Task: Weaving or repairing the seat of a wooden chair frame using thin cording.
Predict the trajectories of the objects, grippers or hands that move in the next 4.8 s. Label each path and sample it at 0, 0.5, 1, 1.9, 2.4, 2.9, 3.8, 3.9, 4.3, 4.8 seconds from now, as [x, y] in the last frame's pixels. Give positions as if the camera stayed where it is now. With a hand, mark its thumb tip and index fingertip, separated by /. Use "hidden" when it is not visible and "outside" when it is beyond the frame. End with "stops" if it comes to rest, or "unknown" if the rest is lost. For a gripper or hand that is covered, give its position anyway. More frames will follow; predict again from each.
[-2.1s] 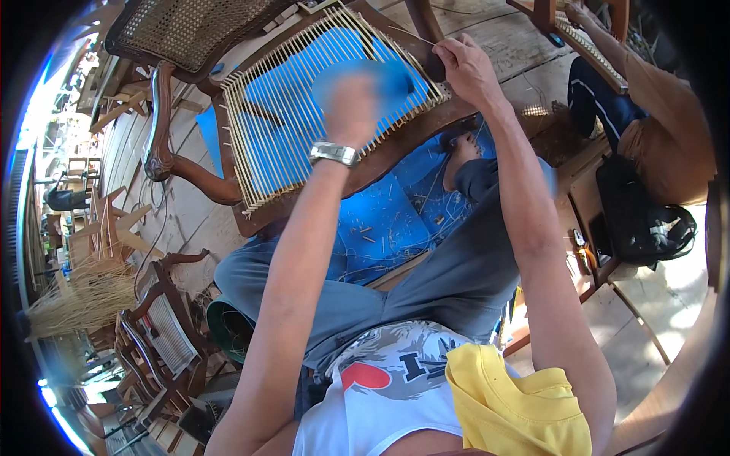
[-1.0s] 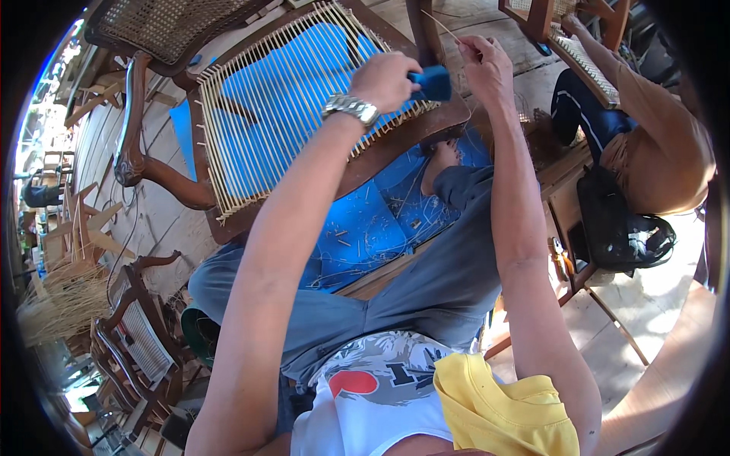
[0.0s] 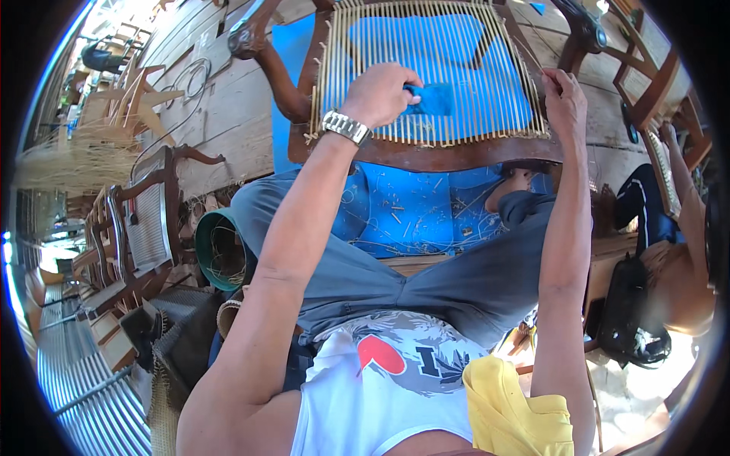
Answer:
blue sponge: [429, 99] [357, 120] [204, 240] hidden hidden hidden hidden hidden hidden hidden
thin rattan strand: [532, 59] hidden hidden [423, 115] [431, 146] [432, 148] [435, 143] [438, 135] [454, 122] [466, 105]
left hand: [413, 102]/[413, 90] [358, 107]/[362, 100] [204, 246]/[197, 244] [419, 121]/[414, 135] [378, 148]/[372, 147] [373, 151]/[365, 149] [379, 140]/[371, 139] [386, 131]/[379, 131] [414, 126]/[410, 125] [406, 114]/[403, 111]
right hand: [545, 75]/[544, 70] [525, 62]/[525, 55] [513, 81]/[511, 73] [439, 124]/[435, 118] [486, 146]/[492, 147] [488, 144]/[500, 145] [496, 145]/[501, 139] [490, 134]/[491, 121] [477, 97]/[491, 79] [529, 52]/[551, 45]

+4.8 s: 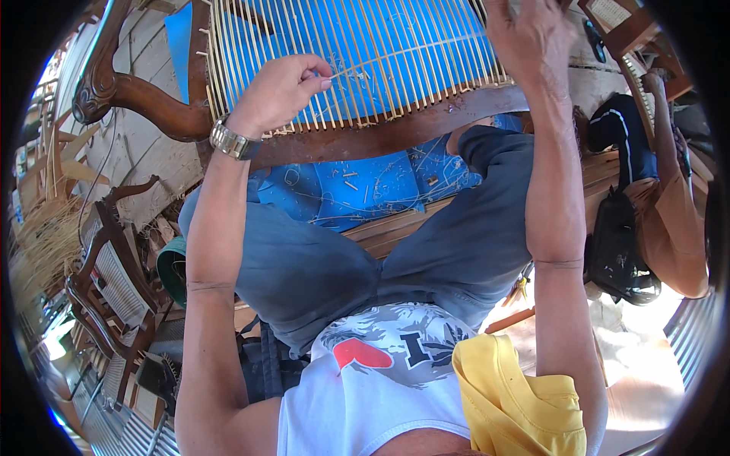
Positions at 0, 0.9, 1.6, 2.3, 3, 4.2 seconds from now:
thin rattan strand: [405, 50] [403, 86] [476, 75] [489, 65] [482, 59] [482, 65]
left hand: [328, 81]/[323, 77] [395, 94]/[392, 89] [403, 55]/[398, 65] [402, 51]/[390, 63] [390, 58]/[383, 72] [384, 60]/[383, 73]
right hand: outside [409, 87]/[403, 82] [438, 56]/[433, 48] [440, 67]/[433, 60] [436, 70]/[431, 62] [427, 73]/[428, 71]

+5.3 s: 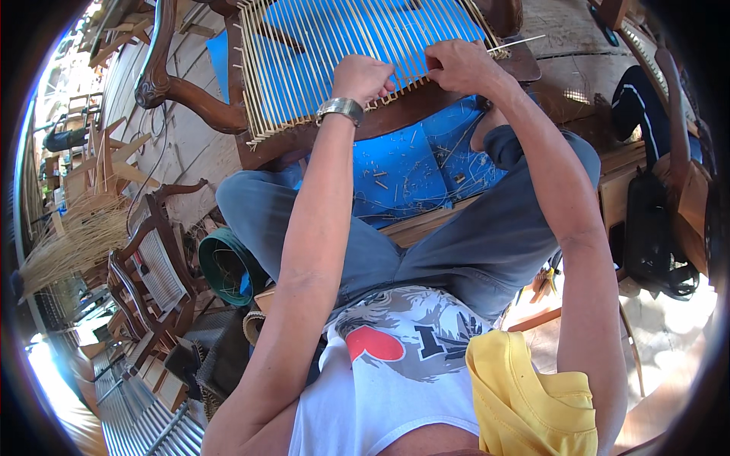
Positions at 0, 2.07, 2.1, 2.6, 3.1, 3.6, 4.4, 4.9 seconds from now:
thin rattan strand: [473, 54] [466, 60] [465, 60] [467, 58] [468, 50] [464, 55] [460, 57] [458, 58]
left hand: [395, 69]/[389, 78] [376, 74]/[377, 80] [375, 74]/[376, 81] [375, 72]/[372, 78] [374, 75]/[370, 79] [377, 75]/[371, 82] [371, 78]/[369, 84] [369, 86]/[361, 99]
right hand: [437, 68]/[434, 66] [426, 66]/[427, 64] stops

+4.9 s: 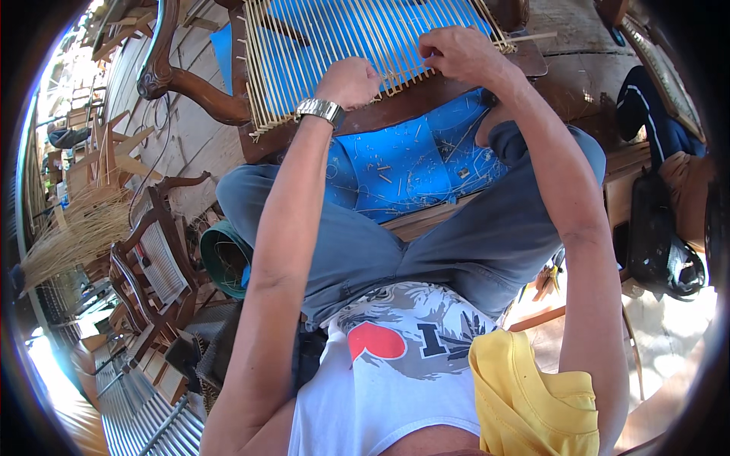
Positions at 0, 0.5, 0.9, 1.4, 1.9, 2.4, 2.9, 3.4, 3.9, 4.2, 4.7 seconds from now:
thin rattan strand: [465, 52] [391, 80] [370, 91] [352, 47] [399, 73] [400, 73] [396, 70] [388, 74] [397, 76] stops
left hand: [375, 78]/[367, 91] [298, 116]/[295, 119] [290, 129]/[289, 131] [340, 39]/[325, 49] [381, 62]/[376, 74] [384, 60]/[372, 73] [376, 53]/[369, 69] [365, 59]/[358, 66] [375, 66]/[375, 75] [379, 65]/[376, 77] [377, 64]/[375, 71]
right hand: [432, 55]/[432, 54] [440, 63]/[439, 62] [438, 69]/[439, 68] [368, 51]/[368, 60] [413, 66]/[412, 63] [405, 68]/[408, 65] [397, 61]/[399, 58] [381, 70]/[386, 72] [402, 71]/[408, 70] [405, 67]/[412, 65] [412, 65]/[416, 65]

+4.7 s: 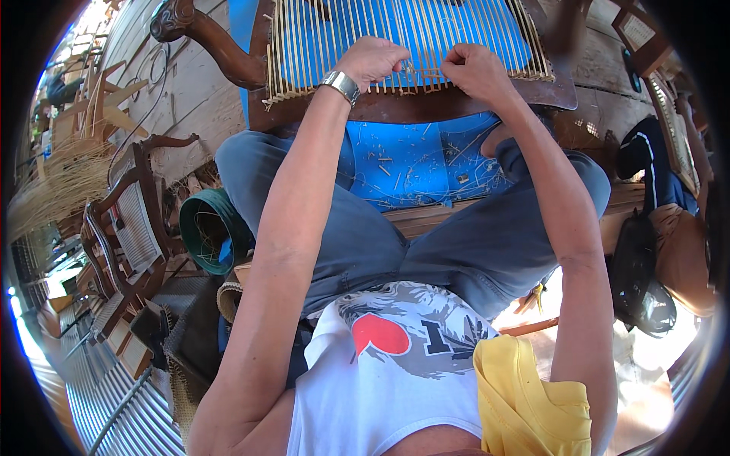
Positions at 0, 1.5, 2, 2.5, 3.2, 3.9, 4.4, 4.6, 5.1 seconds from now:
thin rattan strand: [429, 71] [417, 71] [417, 74] [415, 72] [415, 72] [415, 72] stops
left hand: [410, 55]/[404, 61] [401, 54]/[394, 64] [401, 56]/[389, 64] [395, 54]/[390, 63] [387, 54]/[381, 69] [383, 55]/[375, 64] [373, 58]/[369, 65] stops
right hand: [444, 64]/[447, 65] [422, 70]/[434, 68] [434, 70]/[440, 70] stops

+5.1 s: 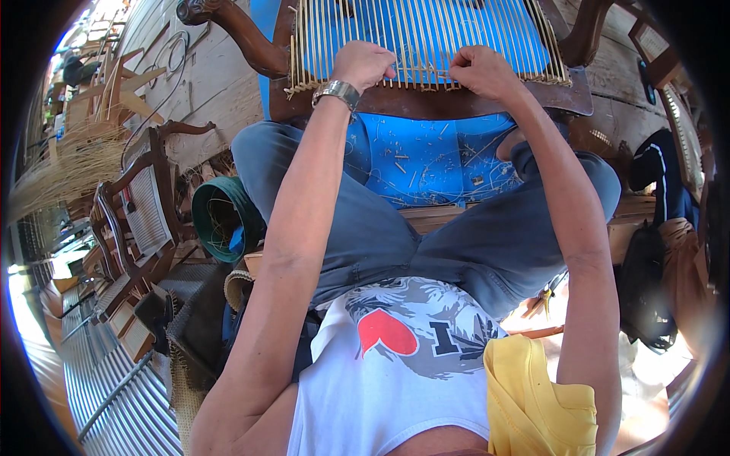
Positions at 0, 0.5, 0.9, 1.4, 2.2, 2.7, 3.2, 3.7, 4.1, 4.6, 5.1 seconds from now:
thin rattan strand: [429, 72] [427, 71] [420, 70] [449, 80] [436, 74] [444, 76] [429, 79] [422, 83] [443, 85] stops
left hand: [393, 56]/[393, 63] [391, 56]/[390, 64] [389, 66]/[386, 63] [384, 70]/[380, 70] [363, 70]/[359, 73] [384, 76]/[364, 81] [369, 86]/[353, 89] [336, 41]/[329, 48] [368, 93]/[360, 89] [370, 93]/[358, 92] [375, 89]/[362, 88]
right hand: [453, 69]/[457, 69] [453, 70]/[454, 69] [436, 63]/[444, 65] [429, 73]/[429, 65] [505, 86]/[505, 78] [503, 74]/[514, 78] [494, 79]/[508, 81] [536, 56]/[538, 52] [520, 87]/[525, 76] [510, 93]/[516, 87] [511, 92]/[521, 90]

